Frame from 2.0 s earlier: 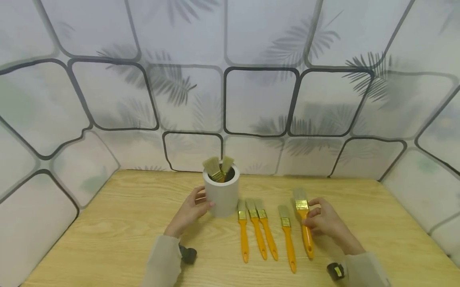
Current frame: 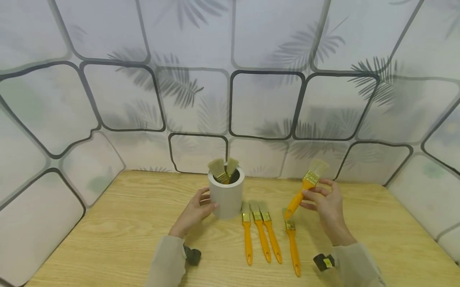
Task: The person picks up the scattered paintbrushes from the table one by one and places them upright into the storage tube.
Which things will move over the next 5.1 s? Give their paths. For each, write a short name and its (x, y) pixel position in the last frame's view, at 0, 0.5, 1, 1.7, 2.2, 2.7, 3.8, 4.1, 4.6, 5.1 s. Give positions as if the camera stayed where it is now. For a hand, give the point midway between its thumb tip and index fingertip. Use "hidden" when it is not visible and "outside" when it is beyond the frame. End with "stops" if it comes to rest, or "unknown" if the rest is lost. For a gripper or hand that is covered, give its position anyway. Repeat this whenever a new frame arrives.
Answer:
wide orange-handled paintbrush: (305, 189) (303, 181) (301, 172) (290, 163) (277, 154) (257, 154) (239, 173) stops
right hand: (311, 185) (308, 178) (307, 172) (295, 163) (280, 154) (262, 152) (273, 166) (279, 174) (289, 184) (297, 194)

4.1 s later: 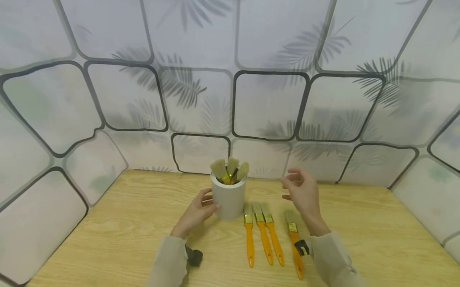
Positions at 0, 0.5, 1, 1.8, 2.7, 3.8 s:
narrow orange-handled paintbrush: (295, 244) (295, 244) (295, 244) (295, 244) (294, 242) (292, 231)
right hand: (282, 175) (292, 185) (300, 196) (302, 211) (295, 233) (293, 216)

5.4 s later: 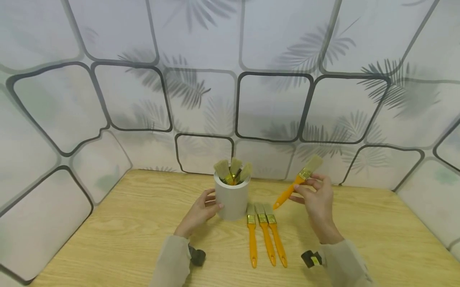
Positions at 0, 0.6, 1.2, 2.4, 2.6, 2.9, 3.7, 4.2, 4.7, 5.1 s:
narrow orange-handled paintbrush: (298, 182) (295, 173) (289, 164) (250, 161) (241, 166) hidden hidden hidden hidden hidden
right hand: (301, 180) (298, 173) (291, 165) (251, 162) (243, 162) (249, 162) (277, 182) (284, 198) (283, 214) (281, 223)

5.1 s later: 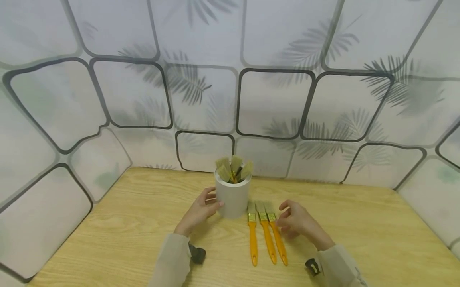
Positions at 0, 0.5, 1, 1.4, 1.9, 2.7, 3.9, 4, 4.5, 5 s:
narrow orange-handled paintbrush: (276, 233) (274, 229) (275, 229) (276, 228) (278, 217) (279, 200) (289, 172) (290, 170) (289, 166) (275, 162)
right hand: (277, 217) (273, 221) (273, 222) (274, 220) (277, 206) (282, 192) (292, 171) (293, 169) (291, 166) (277, 162)

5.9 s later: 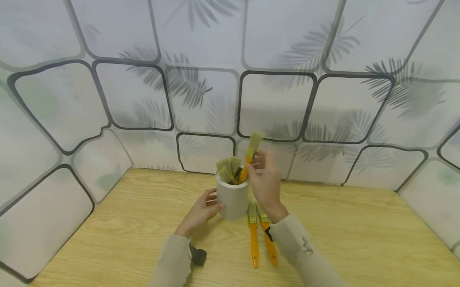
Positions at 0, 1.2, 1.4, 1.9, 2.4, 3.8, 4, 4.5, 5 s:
narrow orange-handled paintbrush: (267, 235) (267, 235) (267, 235) (267, 235) (267, 235) (269, 234) (270, 232) (272, 223) (276, 209)
right hand: (251, 159) (277, 182) (278, 188) (274, 204) (272, 213) (267, 227) (267, 225) (272, 213) (277, 203)

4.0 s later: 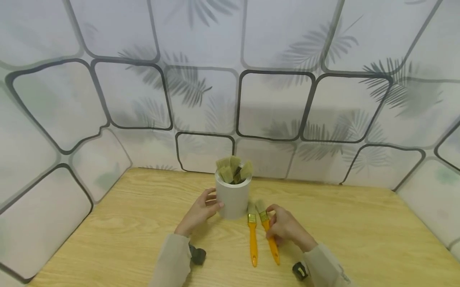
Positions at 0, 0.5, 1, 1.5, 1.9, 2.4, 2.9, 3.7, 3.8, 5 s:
narrow orange-handled paintbrush: (269, 231) (271, 222) (275, 208) (278, 199) (283, 189) (288, 180) (290, 172) (284, 165) (283, 164) (239, 175)
right hand: (266, 224) (271, 212) (276, 202) (281, 194) (285, 185) (290, 177) (293, 171) (287, 164) (284, 164) (250, 162)

